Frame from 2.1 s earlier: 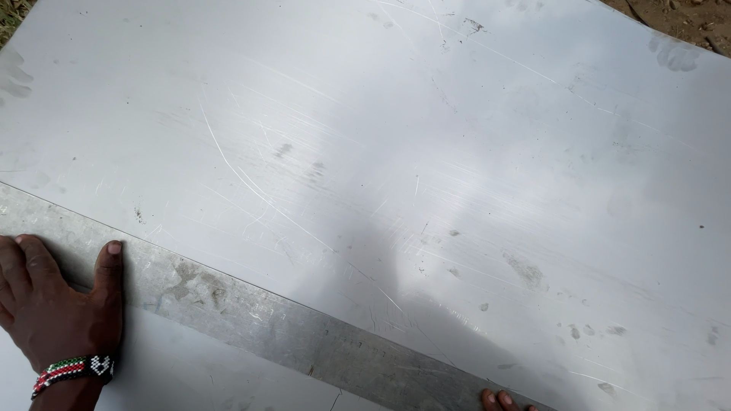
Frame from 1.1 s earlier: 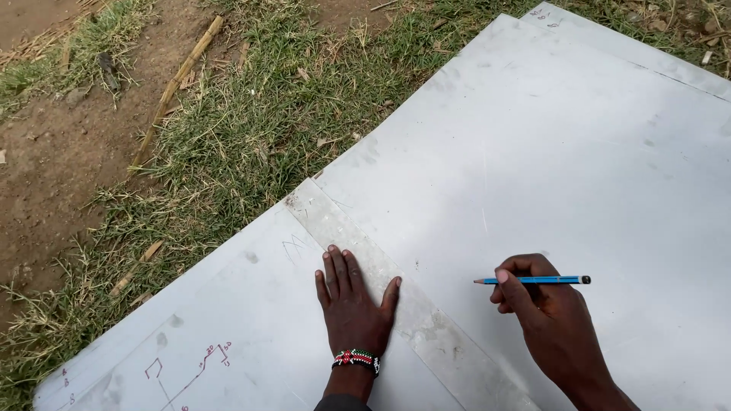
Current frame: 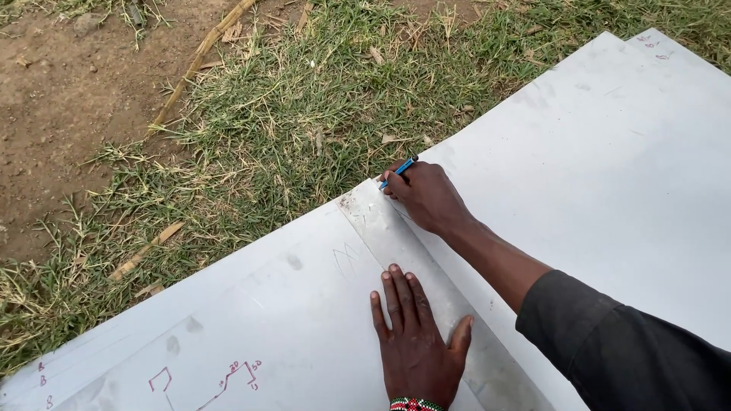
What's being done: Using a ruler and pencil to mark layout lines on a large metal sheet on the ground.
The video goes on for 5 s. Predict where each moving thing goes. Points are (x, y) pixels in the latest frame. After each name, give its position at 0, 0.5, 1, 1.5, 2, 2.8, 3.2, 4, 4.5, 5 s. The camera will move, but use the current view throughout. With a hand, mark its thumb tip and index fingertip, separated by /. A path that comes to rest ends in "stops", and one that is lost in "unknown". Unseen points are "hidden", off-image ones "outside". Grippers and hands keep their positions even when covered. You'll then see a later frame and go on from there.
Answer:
long steel ruler: (491, 365) (492, 369) (499, 379) (517, 400) outside (528, 406) (527, 400) outside outside outside
blue pencil: (399, 171) (395, 180) (474, 274) (540, 344) outside outside (599, 400) outside outside outside
left hand: (469, 314)/(409, 274) (468, 313)/(409, 273) (470, 313)/(411, 271) (472, 313)/(412, 272) (473, 313)/(414, 272) outside/(502, 378) outside/(507, 384) outside/(492, 375) outside outside
right hand: (388, 172)/(395, 197) (388, 183)/(387, 194) (464, 279)/(468, 293) (525, 349)/(544, 377) outside outside (585, 410)/outside outside outside outside

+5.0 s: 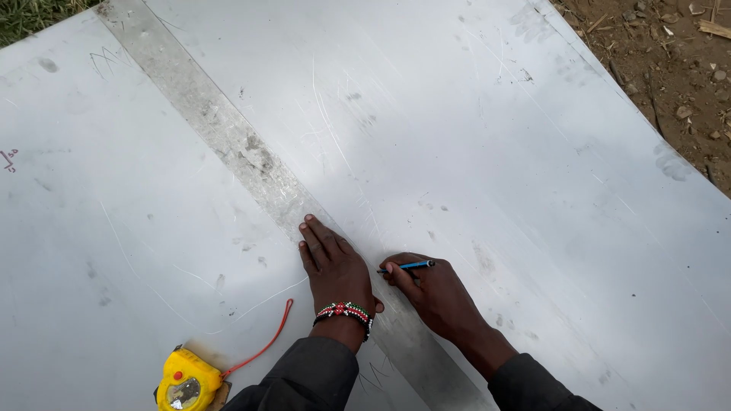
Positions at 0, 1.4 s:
blue pencil: (407, 267) (469, 344)
right hand: (390, 265)/(383, 277) (448, 345)/(452, 367)

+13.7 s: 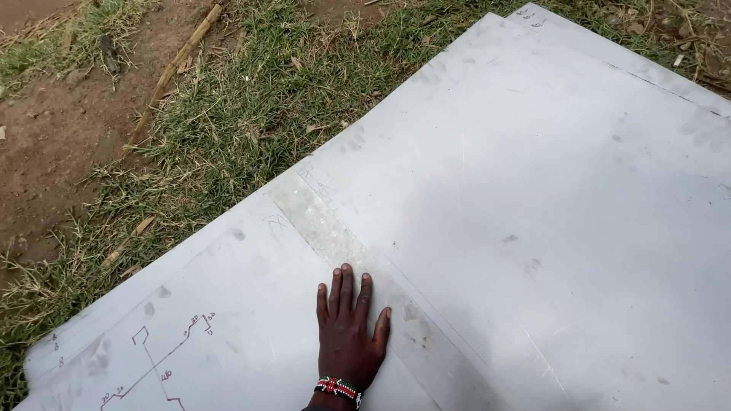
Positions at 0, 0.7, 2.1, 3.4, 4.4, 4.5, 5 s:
long steel ruler: (423, 337) (369, 289) (373, 289) (384, 307) (442, 367) (449, 368) (458, 382)
blue pencil: hidden (313, 175) (352, 217) (380, 245) outside outside outside
left hand: (388, 309)/(368, 273) (381, 305)/(353, 272) (384, 303)/(356, 272) (379, 304)/(355, 271) (395, 313)/(380, 283) (395, 313)/(378, 282) outside
right hand: (635, 378)/(618, 364) (307, 178)/(315, 201) (337, 215)/(341, 227) (364, 245)/(381, 271) outside outside outside

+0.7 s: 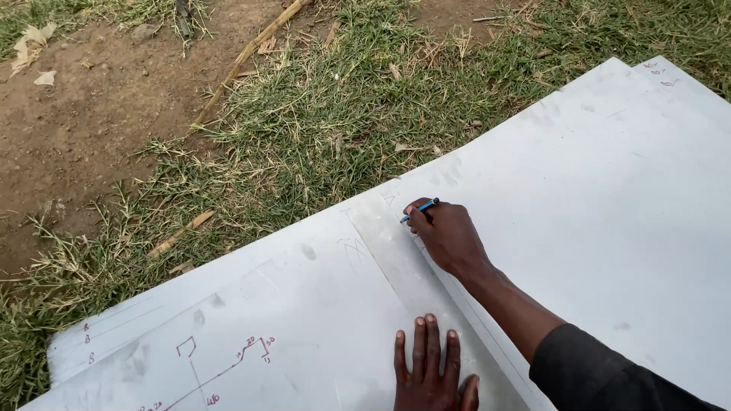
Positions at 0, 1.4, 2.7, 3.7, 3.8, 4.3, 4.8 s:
long steel ruler: (468, 354) (470, 352) (487, 380) outside outside outside outside
blue pencil: (420, 209) (457, 266) (492, 307) outside outside outside outside
left hand: (478, 373)/(453, 331) (478, 370)/(453, 329) (476, 372)/(454, 328) (488, 382)/(472, 343) (489, 383)/(470, 342) outside outside
right hand: (415, 211)/(415, 237) (443, 261)/(438, 271) (473, 303)/(487, 336) outside outside outside outside

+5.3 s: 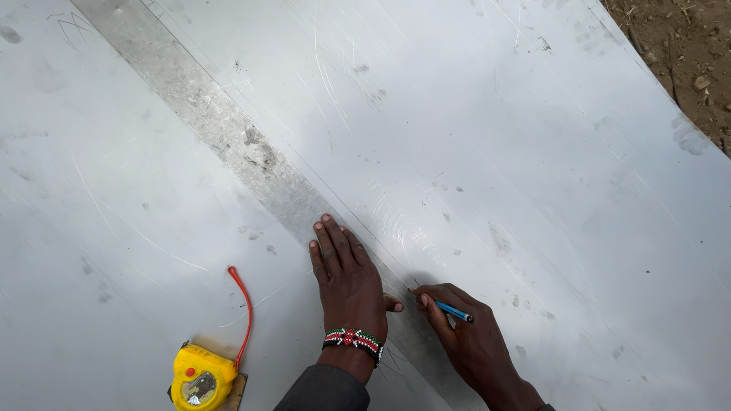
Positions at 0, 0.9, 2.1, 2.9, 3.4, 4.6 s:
long steel ruler: (291, 200) (292, 199) (297, 202) (279, 214) (273, 206) (265, 215)
blue pencil: (444, 307) (402, 262) (437, 301) (435, 392) (430, 392) (418, 401)
left hand: (410, 307)/(341, 228) (407, 307)/(341, 228) (414, 306)/(340, 229) (343, 282)/(318, 240) (288, 245)/(253, 190) (278, 244)/(243, 202)
right hand: (427, 300)/(412, 299) (387, 258)/(376, 258) (427, 303)/(435, 322) (410, 406)/(421, 369) (418, 403)/(410, 377) outside/(410, 373)

